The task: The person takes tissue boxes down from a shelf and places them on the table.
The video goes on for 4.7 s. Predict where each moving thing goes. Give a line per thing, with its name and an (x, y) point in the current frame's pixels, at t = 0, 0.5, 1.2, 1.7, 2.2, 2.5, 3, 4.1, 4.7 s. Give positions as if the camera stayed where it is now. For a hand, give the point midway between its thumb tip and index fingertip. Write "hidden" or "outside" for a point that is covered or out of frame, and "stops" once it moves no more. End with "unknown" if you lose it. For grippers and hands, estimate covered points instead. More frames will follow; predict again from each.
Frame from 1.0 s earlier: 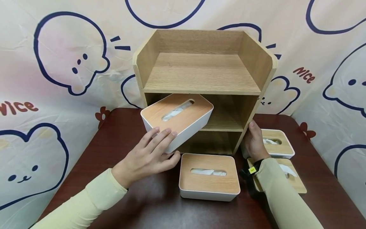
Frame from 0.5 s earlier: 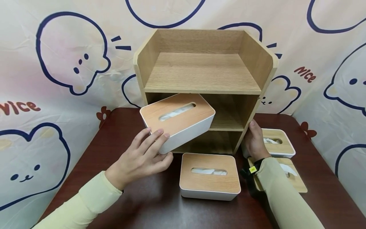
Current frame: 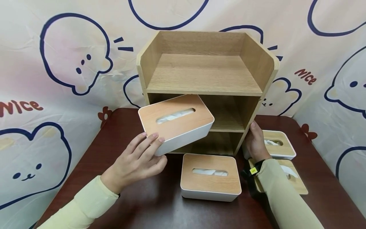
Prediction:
white tissue box with wooden lid: (176, 122) (174, 126) (165, 131) (153, 135) (143, 140) (143, 145) (144, 156) (149, 169) (152, 172)
left hand: (155, 154) (148, 158) (138, 162) (125, 166) (115, 172) (114, 178) (111, 188) (111, 198) (114, 197)

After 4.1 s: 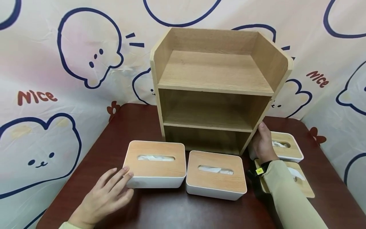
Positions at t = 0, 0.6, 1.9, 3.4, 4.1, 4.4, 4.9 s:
white tissue box with wooden lid: (156, 163) (159, 167) (151, 165) (150, 170) stops
left hand: (120, 189) (122, 189) (125, 182) (139, 187) (150, 157) (150, 148) unknown
right hand: (252, 117) (252, 117) (253, 116) (252, 116) (262, 113) (261, 116) unknown

